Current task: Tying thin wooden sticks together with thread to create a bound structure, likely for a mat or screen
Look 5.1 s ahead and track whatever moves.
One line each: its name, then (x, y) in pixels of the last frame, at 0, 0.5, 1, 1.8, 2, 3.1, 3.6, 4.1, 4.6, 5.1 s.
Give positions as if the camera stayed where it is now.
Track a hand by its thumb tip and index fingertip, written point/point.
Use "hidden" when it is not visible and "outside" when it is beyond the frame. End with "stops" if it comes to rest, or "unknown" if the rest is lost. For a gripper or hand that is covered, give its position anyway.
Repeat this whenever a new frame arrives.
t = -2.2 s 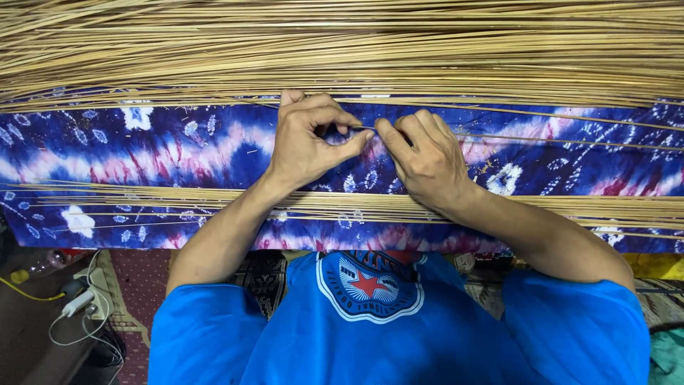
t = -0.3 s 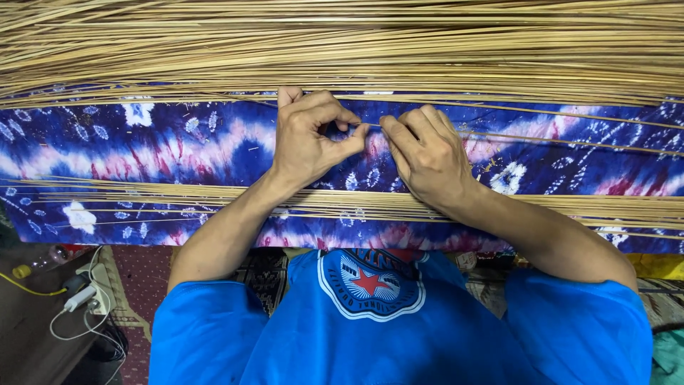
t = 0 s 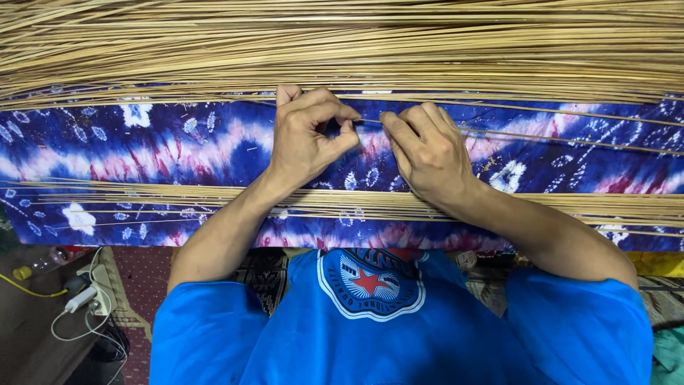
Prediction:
thin wooden stick: hidden hidden hidden (371, 99) (370, 113) (375, 106) (373, 102) (377, 118) (381, 126) (377, 126)
left hand: (354, 122)/(357, 120) (359, 119)/(359, 121) (343, 113)/(344, 113) (314, 96)/(315, 86) (310, 116)/(319, 108) (350, 122)/(343, 96) (312, 105)/(315, 104) (337, 116)/(340, 118) (357, 127)/(359, 128) (361, 134)/(362, 131)
right hand: (385, 125)/(383, 119) (387, 124)/(385, 119) (409, 105)/(414, 110) (433, 104)/(438, 117) (434, 116)/(440, 122) (428, 112)/(421, 107) (443, 108)/(430, 108) (418, 122)/(407, 120) (403, 129)/(404, 126) (390, 126)/(397, 130)

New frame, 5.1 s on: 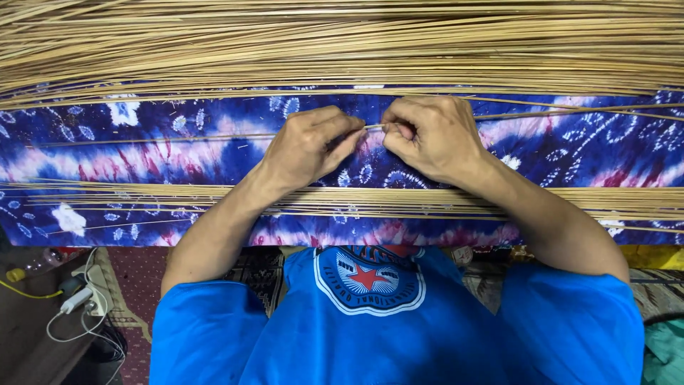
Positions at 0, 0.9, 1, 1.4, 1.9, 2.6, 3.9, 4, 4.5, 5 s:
thin wooden stick: (374, 126) (372, 126) (372, 124) (372, 122) (376, 119) (375, 122) (356, 115) (355, 116) (334, 124) (346, 129)
left hand: (358, 134)/(359, 131) (356, 131)/(357, 132) (355, 128)/(356, 129) (353, 123)/(354, 126) (354, 120)/(354, 123) (346, 127)/(349, 123) (326, 117)/(324, 117) (328, 116)/(329, 117) (336, 121)/(338, 122) (343, 126)/(342, 127)
right hand: (388, 126)/(395, 130) (381, 127)/(392, 132) (385, 125)/(392, 131) (376, 121)/(396, 127) (394, 114)/(401, 118) (399, 118)/(410, 120) (410, 117)/(417, 122) (407, 116)/(414, 120) (399, 129)/(399, 127) (391, 130)/(392, 136)

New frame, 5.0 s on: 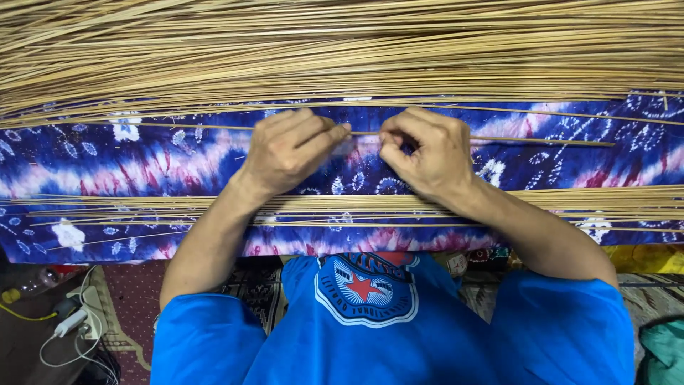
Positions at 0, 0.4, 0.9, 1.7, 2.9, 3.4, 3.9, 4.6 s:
thin wooden stick: (342, 133) (363, 130) (372, 121) (393, 70) hidden hidden hidden hidden
left hand: (339, 130)/(339, 132) (354, 127)/(353, 129) (358, 122)/(357, 121) (382, 74)/(380, 72) (381, 96)/(381, 94) (385, 102)/(382, 101) (380, 105)/(375, 107) (381, 114)/(376, 115)
right hand: (385, 133)/(386, 139) (386, 125)/(391, 131) (400, 117)/(396, 119) (413, 68)/(408, 65) (404, 88)/(413, 93) (401, 90)/(409, 96) (381, 99)/(389, 99) (391, 103)/(396, 107)

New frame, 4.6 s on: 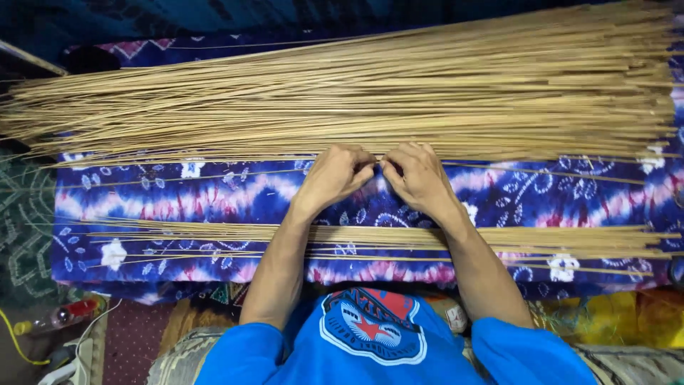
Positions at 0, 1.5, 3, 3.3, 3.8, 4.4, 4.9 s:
left hand: (375, 167)/(371, 170) (372, 165)/(376, 165) (366, 164)/(370, 166) (371, 166)/(375, 169) (366, 168)/(371, 170) (363, 172)/(369, 175) (355, 167)/(358, 167)
right hand: (383, 162)/(387, 166) (390, 162)/(389, 164) (395, 163)/(394, 162) (390, 164)/(389, 165) (391, 165)/(389, 165) (387, 168)/(385, 168) (403, 163)/(400, 164)

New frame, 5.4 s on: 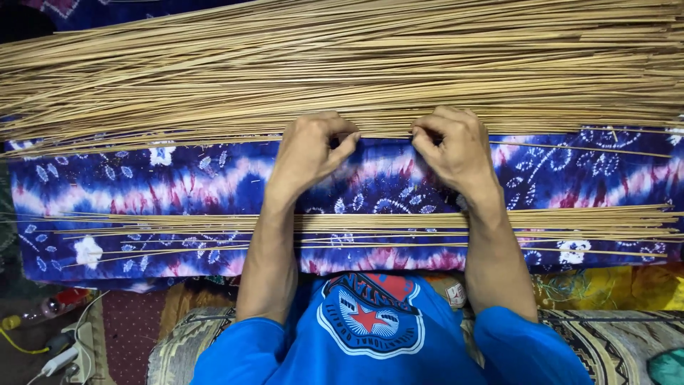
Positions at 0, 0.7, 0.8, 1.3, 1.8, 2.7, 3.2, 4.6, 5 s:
left hand: (354, 138)/(356, 137) (369, 150)/(372, 147) (370, 146)/(373, 145) (366, 147)/(365, 144) (359, 145)/(361, 148) (354, 151)/(361, 148) (356, 151)/(358, 151) (355, 155)/(362, 151) (365, 148)/(370, 146)
right hand: (415, 130)/(416, 133) (397, 148)/(396, 149) (395, 148)/(392, 149) (396, 146)/(392, 147) (394, 147)/(387, 148) (399, 146)/(390, 146) (396, 147)/(390, 145) (398, 148)/(392, 146) (396, 144)/(399, 146)

